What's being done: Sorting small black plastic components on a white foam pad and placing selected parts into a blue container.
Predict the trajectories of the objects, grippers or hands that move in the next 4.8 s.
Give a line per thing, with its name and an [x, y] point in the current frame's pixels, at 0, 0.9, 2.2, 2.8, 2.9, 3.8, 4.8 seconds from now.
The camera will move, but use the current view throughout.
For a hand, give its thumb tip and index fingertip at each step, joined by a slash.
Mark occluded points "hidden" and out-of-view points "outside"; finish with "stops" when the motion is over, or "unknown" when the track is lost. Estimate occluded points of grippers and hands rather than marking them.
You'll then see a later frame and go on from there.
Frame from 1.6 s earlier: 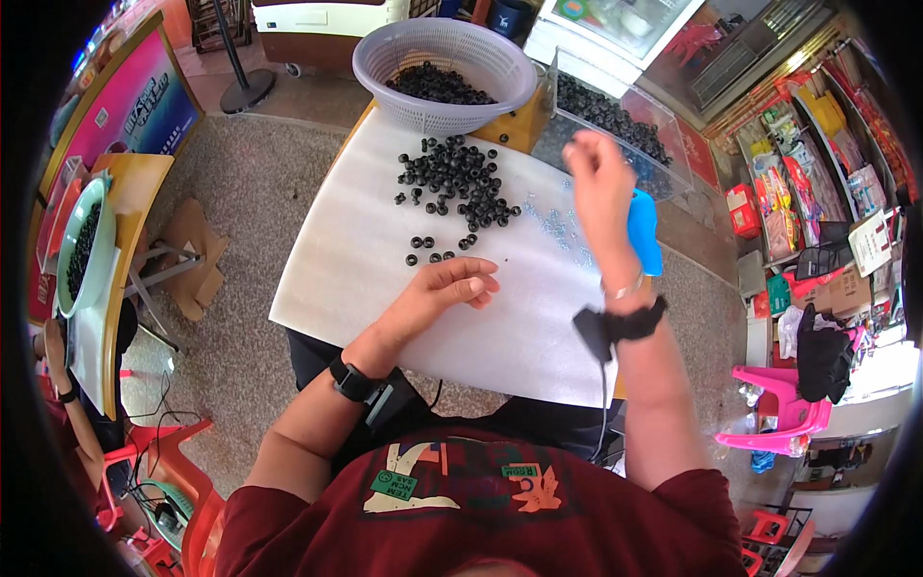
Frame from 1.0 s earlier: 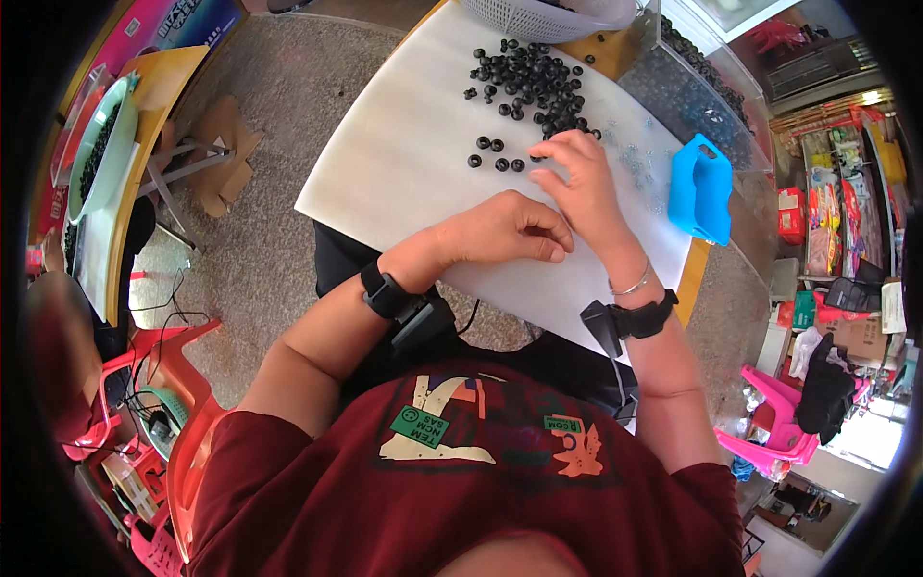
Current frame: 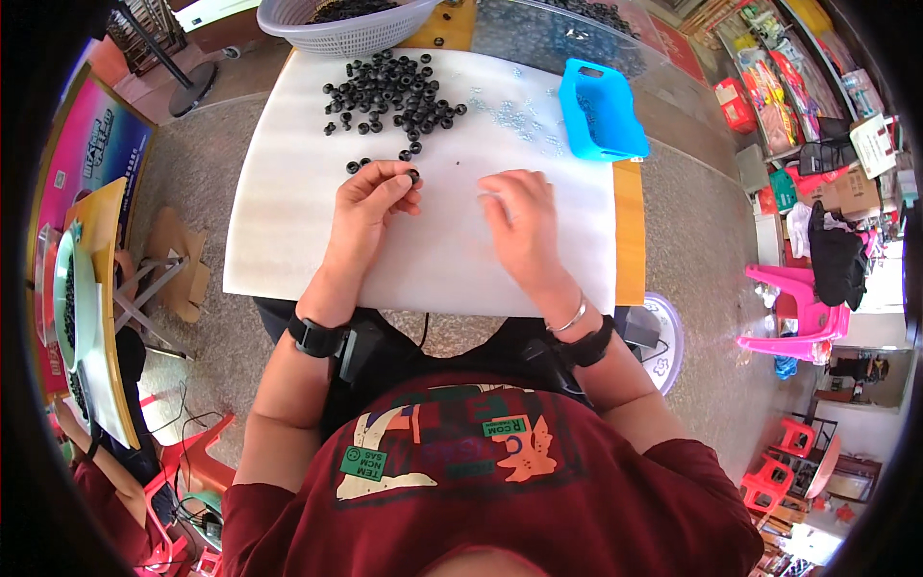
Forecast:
black round plastic cap: [412, 176] [418, 178] [430, 238] [431, 231] [430, 232] [433, 227] [436, 213]
left hand: [403, 178]/[413, 170] [408, 177]/[424, 167] [428, 229]/[447, 225] [429, 228]/[449, 224] [430, 229]/[449, 226] [433, 227]/[451, 220] [433, 210]/[448, 206]
right hand: [491, 200]/[487, 185] [446, 171]/[439, 163] [378, 182]/[360, 166] [370, 123]/[362, 102] [354, 107]/[350, 85] [348, 153]/[341, 148] [415, 156]/[405, 145]

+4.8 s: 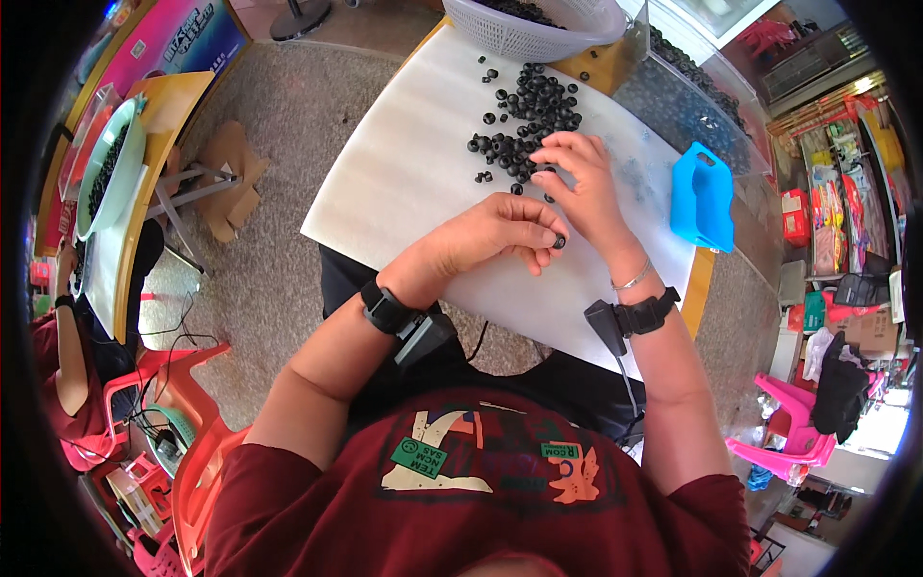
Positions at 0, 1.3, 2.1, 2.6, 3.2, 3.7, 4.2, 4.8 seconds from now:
black round plastic cap: [558, 241] [558, 259] [559, 256] [558, 251] [553, 216] [547, 198] [550, 205] [551, 207]
small black plastic insert: hidden hidden hidden hidden [545, 147] [566, 200] [559, 208] [562, 209]
left hand: [552, 236]/[564, 237] [554, 257]/[565, 257] [553, 254]/[564, 254] [555, 247]/[565, 249] [545, 211]/[557, 211] [535, 192]/[551, 193] [540, 199]/[554, 198] [542, 200]/[556, 199]
right hand: [542, 177]/[538, 162] [533, 183]/[529, 179] [523, 125]/[525, 126] [524, 130]/[526, 131] [550, 147]/[557, 146] [572, 206]/[570, 190] [565, 214]/[566, 202] [564, 218]/[566, 206]

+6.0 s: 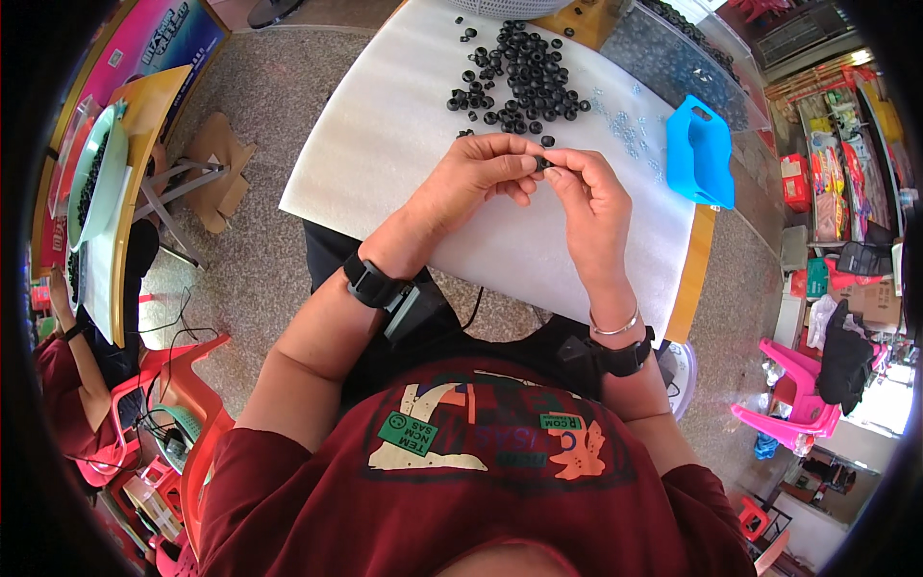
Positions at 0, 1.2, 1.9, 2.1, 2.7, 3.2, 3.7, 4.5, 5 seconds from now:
black round plastic cap: [539, 163] [529, 156] [555, 141] [658, 29] hidden hidden hidden hidden hidden
black round plastic cap: [547, 140] [547, 140] [547, 140] [547, 140] [547, 140] [542, 155] [536, 153] [531, 142] [519, 139]
left hand: [530, 158]/[544, 156] [519, 148]/[538, 154] [532, 162]/[544, 152] [531, 166]/[544, 159] [535, 177]/[546, 175] [523, 155]/[533, 148] [519, 149]/[531, 151] [514, 143]/[531, 143] [511, 139]/[530, 139]
right hand: [556, 173]/[552, 157] [550, 186]/[547, 169] [566, 149]/[564, 131] [655, 36]/[662, 23] [560, 141]/[562, 129] [540, 174]/[542, 153] [609, 145]/[607, 134] [573, 151]/[571, 138] [530, 168]/[525, 133]

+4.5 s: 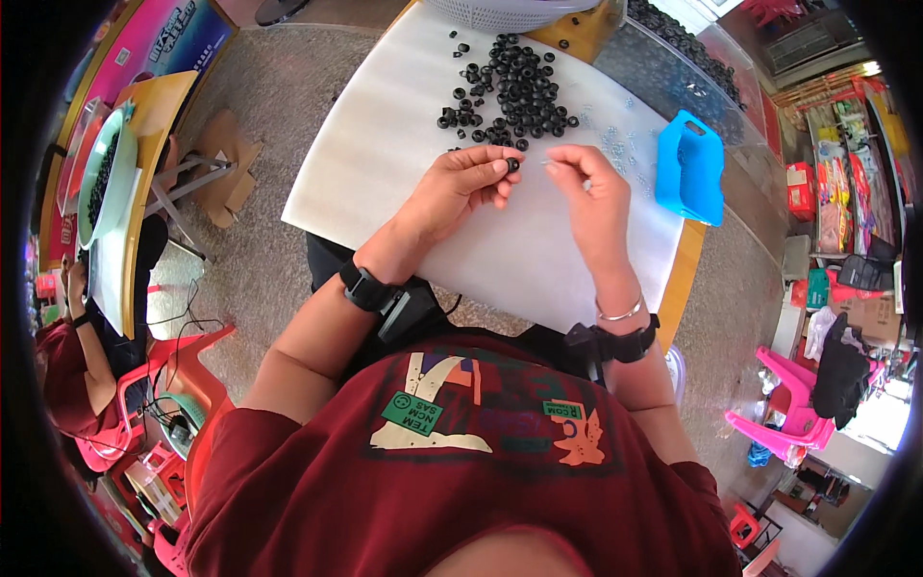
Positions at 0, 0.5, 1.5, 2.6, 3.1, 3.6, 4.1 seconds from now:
black round plastic cap: [512, 164] [497, 163] [511, 194] [503, 162] [508, 164] [510, 167] [515, 176]
left hand: [500, 161]/[518, 160] [498, 157]/[517, 156] [514, 191]/[532, 194] [500, 159]/[516, 154] [503, 161]/[518, 157] [507, 164]/[520, 160] [520, 177]/[529, 175]
right hand: [558, 168]/[556, 156] [514, 186]/[509, 153] [533, 138]/[528, 131] [532, 164]/[526, 155] [533, 171]/[529, 159] [535, 174]/[534, 165] [538, 187]/[535, 176]

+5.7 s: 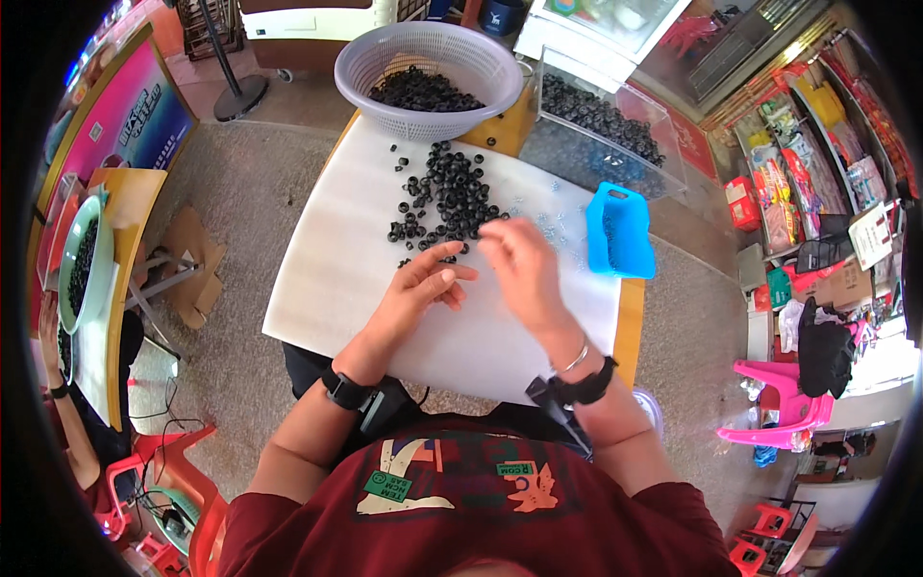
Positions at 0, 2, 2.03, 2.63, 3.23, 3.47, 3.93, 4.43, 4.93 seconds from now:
black round plastic cap: hidden hidden hidden hidden [465, 257] [468, 259] [460, 283] stops
left hand: [450, 271]/[463, 252] [398, 253]/[391, 234] [398, 254]/[392, 236] [414, 268]/[422, 253] [434, 282]/[439, 270] [446, 286]/[451, 276] [455, 282]/[459, 272] [459, 287]/[464, 277] [460, 289]/[465, 279]
right hand: [489, 245]/[490, 233] [458, 271]/[454, 273] [458, 271]/[453, 273] [466, 270]/[462, 270] [471, 269]/[471, 253] [473, 268]/[474, 258] [472, 289]/[468, 282] [539, 246]/[535, 240] [539, 247]/[536, 239]

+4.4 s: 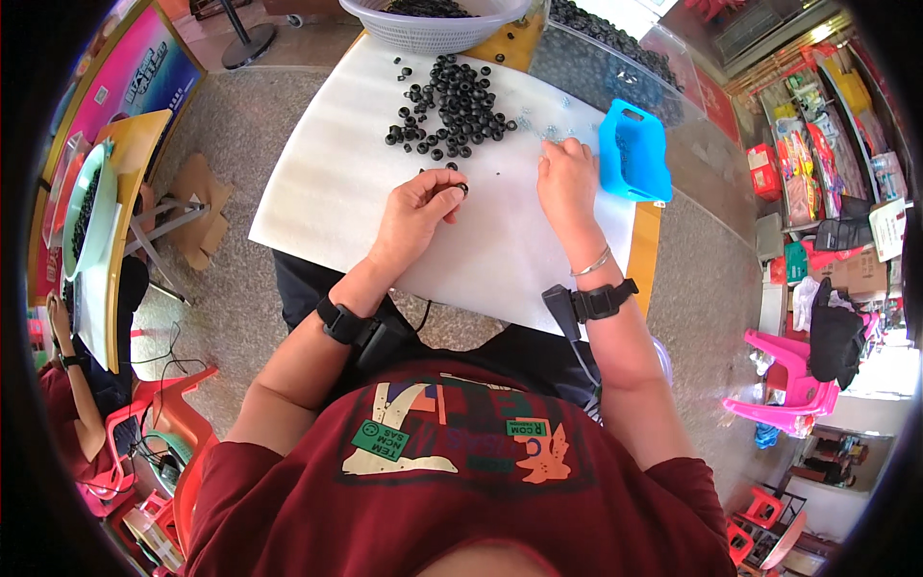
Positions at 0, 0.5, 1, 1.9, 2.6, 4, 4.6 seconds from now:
black round plastic cap: [461, 189] [462, 192] [459, 186] [458, 187] [474, 218] [458, 188] [464, 197]
left hand: [458, 193]/[464, 184] [458, 194]/[465, 186] [454, 188]/[464, 178] [451, 186]/[462, 180] [466, 222]/[483, 215] [450, 192]/[464, 184] [459, 196]/[474, 190]
right hand: [547, 160]/[543, 153] [547, 160]/[543, 152] [517, 165]/[514, 154] [468, 193]/[465, 185] [466, 172]/[459, 159] [469, 191]/[468, 182] [477, 203]/[476, 194]

